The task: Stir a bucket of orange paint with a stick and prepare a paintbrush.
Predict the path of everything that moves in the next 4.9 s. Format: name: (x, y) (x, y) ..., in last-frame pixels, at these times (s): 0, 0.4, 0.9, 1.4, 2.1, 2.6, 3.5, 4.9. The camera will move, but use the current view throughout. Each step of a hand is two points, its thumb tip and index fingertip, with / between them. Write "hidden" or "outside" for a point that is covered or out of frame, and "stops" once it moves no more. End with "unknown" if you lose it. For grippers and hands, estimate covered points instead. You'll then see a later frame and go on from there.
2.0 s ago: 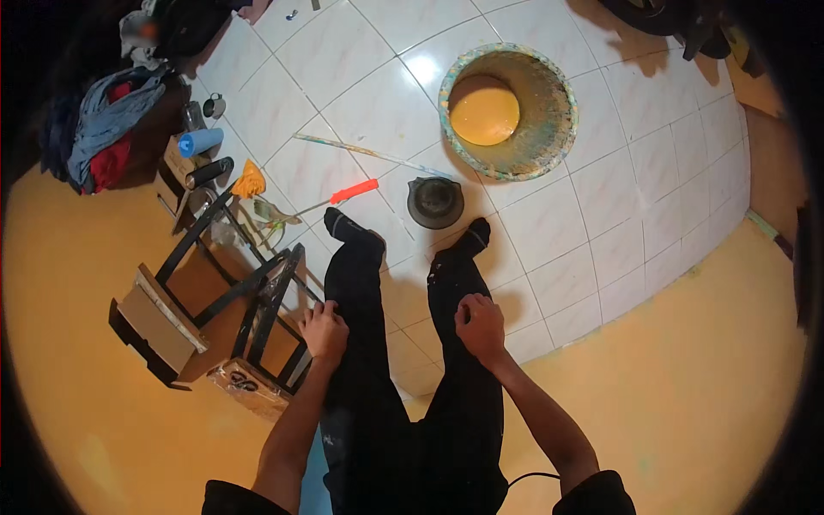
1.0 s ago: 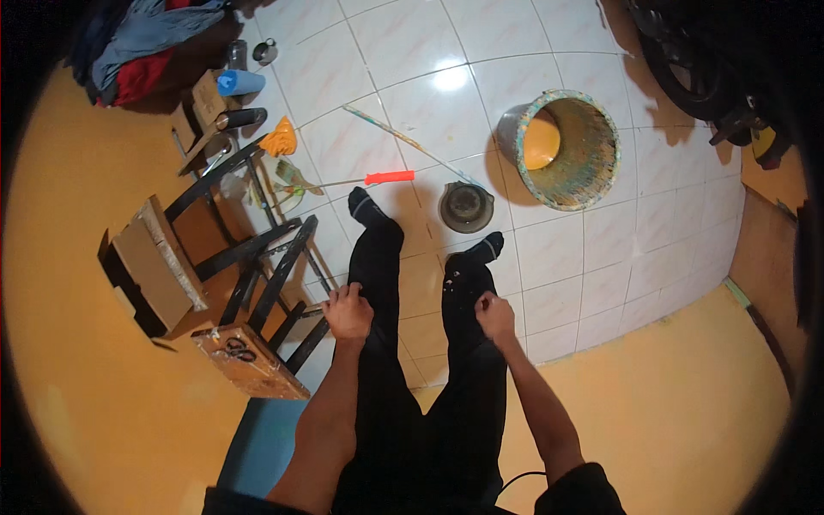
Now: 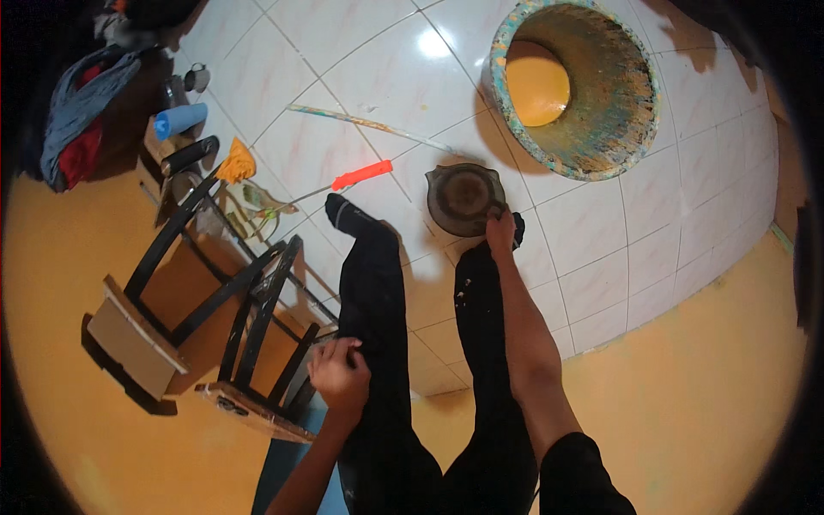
dark translucent plastic jug: (465, 198) (471, 221) (529, 219) (551, 193) (500, 220) (447, 201) (437, 194) (437, 194)
long paint-stained stirring stick: (385, 129) (385, 129) (385, 129) (385, 129) (385, 129) (385, 129) (391, 128) (303, 160)
left hand: (351, 353)/(356, 345) (361, 344)/(363, 338) (356, 342)/(360, 338) (357, 345)/(359, 340) (357, 343)/(359, 339) (346, 350)/(352, 344) (327, 347)/(334, 341) (374, 178)/(355, 163)
right hand: (491, 210)/(498, 203) (517, 234)/(521, 219) (576, 244)/(563, 226) (592, 224)/(574, 211) (547, 222)/(544, 199) (479, 209)/(481, 191) (439, 142)/(438, 137) (464, 267)/(456, 214)

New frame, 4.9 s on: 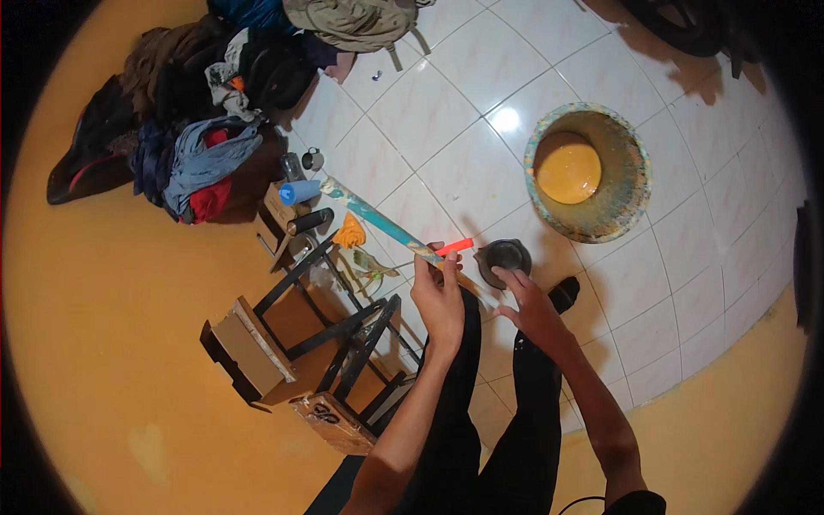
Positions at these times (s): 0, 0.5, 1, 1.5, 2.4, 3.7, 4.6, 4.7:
long paint-stained stirring stick: (407, 239) (618, 275) (577, 210) (654, 245) (561, 255) (538, 180) (546, 182) (547, 195)
left hand: (452, 253)/(442, 245) (540, 276)/(546, 259) (542, 188)/(514, 158) (518, 242)/(494, 209) (441, 364)/(435, 358) (462, 355)/(459, 357) (469, 356)/(467, 357) (469, 356)/(467, 357)
right hand: (505, 305)/(498, 272) (577, 357)/(571, 336) (606, 328)/(636, 274) (626, 340)/(631, 326) (628, 327)/(631, 301) (602, 191)/(602, 195) (625, 208)/(623, 200) (623, 215)/(621, 208)

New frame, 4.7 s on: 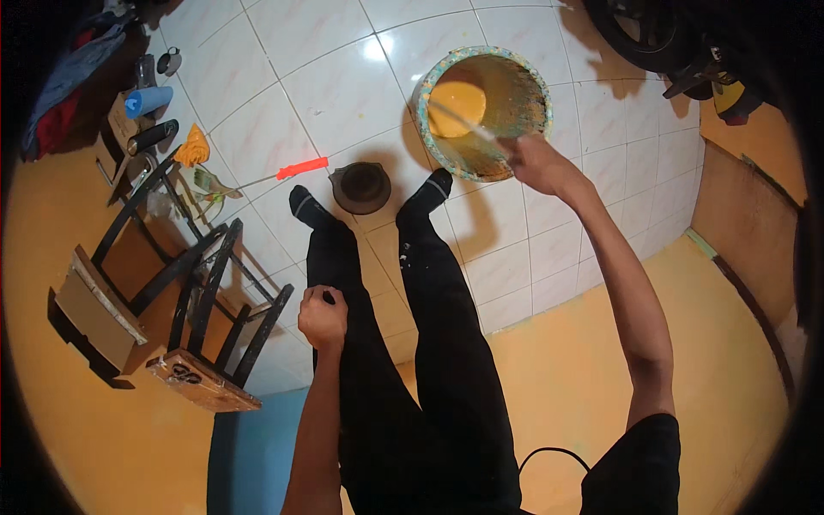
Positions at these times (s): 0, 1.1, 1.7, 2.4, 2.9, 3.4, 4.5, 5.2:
long paint-stained stirring stick: (476, 129) (503, 136) (502, 106) (502, 140) (502, 104) (479, 126) (496, 106) (518, 114)
right hand: (519, 165)/(515, 157) (530, 167)/(531, 159) (531, 144)/(528, 137) (530, 159)/(528, 153) (531, 140)/(530, 125) (528, 154)/(527, 149) (525, 129)/(524, 119) (540, 133)/(540, 128)

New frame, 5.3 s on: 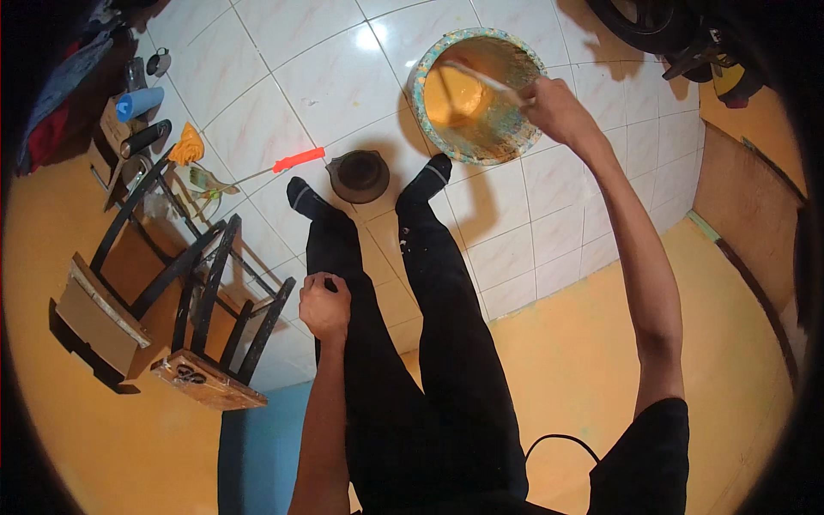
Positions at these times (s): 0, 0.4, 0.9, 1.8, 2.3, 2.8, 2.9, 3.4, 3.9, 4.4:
long paint-stained stirring stick: (497, 86) (483, 89) (482, 121) (514, 118) (501, 88) (477, 116) (498, 128) (476, 126) (489, 131) (508, 131)
left hand: (336, 278)/(331, 279) (335, 278)/(330, 278) (332, 278)/(327, 279) (334, 278)/(329, 279) (336, 278)/(331, 278) (333, 276)/(329, 277) (333, 275)/(329, 276) (334, 280)/(330, 281) (355, 295)/(347, 294) (423, 287)/(401, 269)
right hand: (529, 107)/(530, 101) (522, 113)/(521, 103) (528, 121)/(524, 118) (543, 127)/(541, 118) (533, 114)/(529, 105) (531, 138)/(526, 129) (539, 142)/(535, 133) (527, 161)/(515, 146) (514, 163)/(518, 158) (520, 150)/(520, 148)

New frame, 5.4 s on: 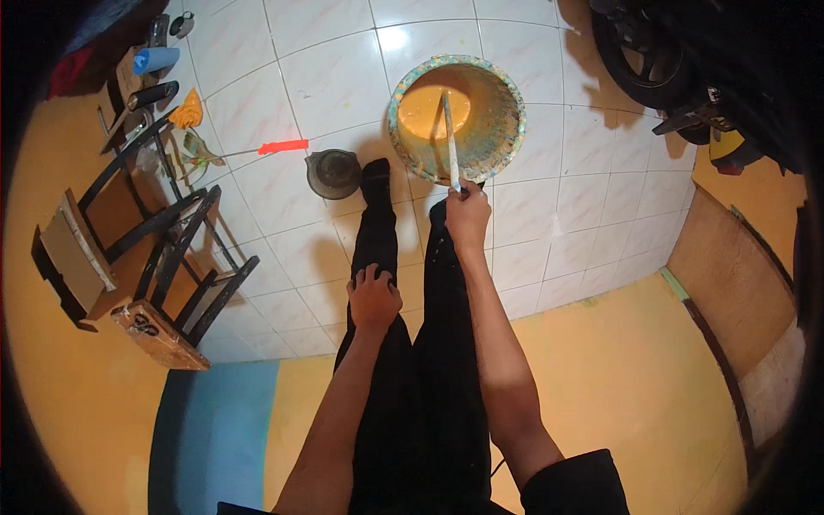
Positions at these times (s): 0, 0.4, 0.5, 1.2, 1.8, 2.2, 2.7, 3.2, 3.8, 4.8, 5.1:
long paint-stained stirring stick: (452, 145) (433, 149) (436, 153) (429, 137) (466, 138) (474, 143) (477, 118) (462, 116) (455, 154) (472, 114) (469, 144)
right hand: (450, 190)/(456, 184) (453, 199)/(452, 193) (464, 197)/(465, 193) (467, 154)/(468, 150) (506, 152)/(507, 148) (511, 160)/(506, 151) (517, 146)/(511, 138) (505, 152)/(502, 145) (497, 154)/(497, 150) (512, 148)/(512, 139) (502, 144)/(503, 139)

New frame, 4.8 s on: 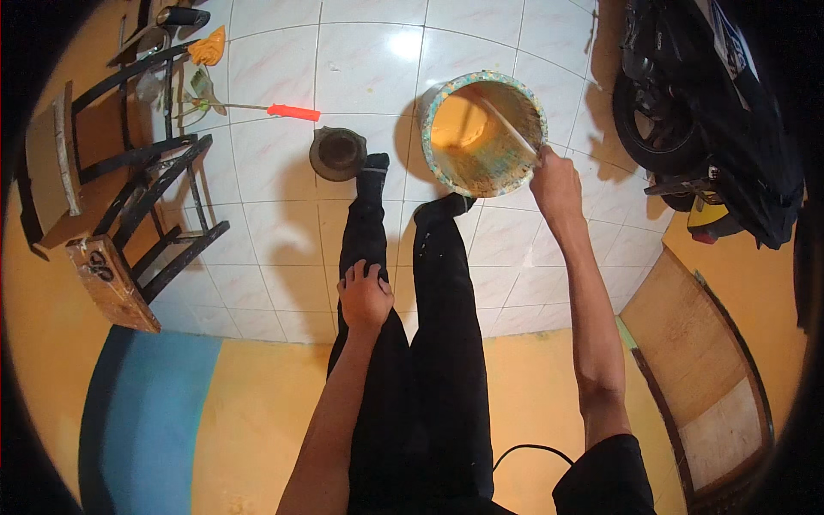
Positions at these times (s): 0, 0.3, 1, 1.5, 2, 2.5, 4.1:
long paint-stained stirring stick: (512, 133) (501, 159) (478, 136) (496, 164) (520, 137) (499, 132) (479, 168)
right hand: (541, 174)/(540, 166) (533, 167)/(533, 164) (514, 168)/(515, 166) (527, 174)/(527, 172) (539, 169)/(540, 164) (528, 164)/(531, 160) (508, 210)/(508, 211)

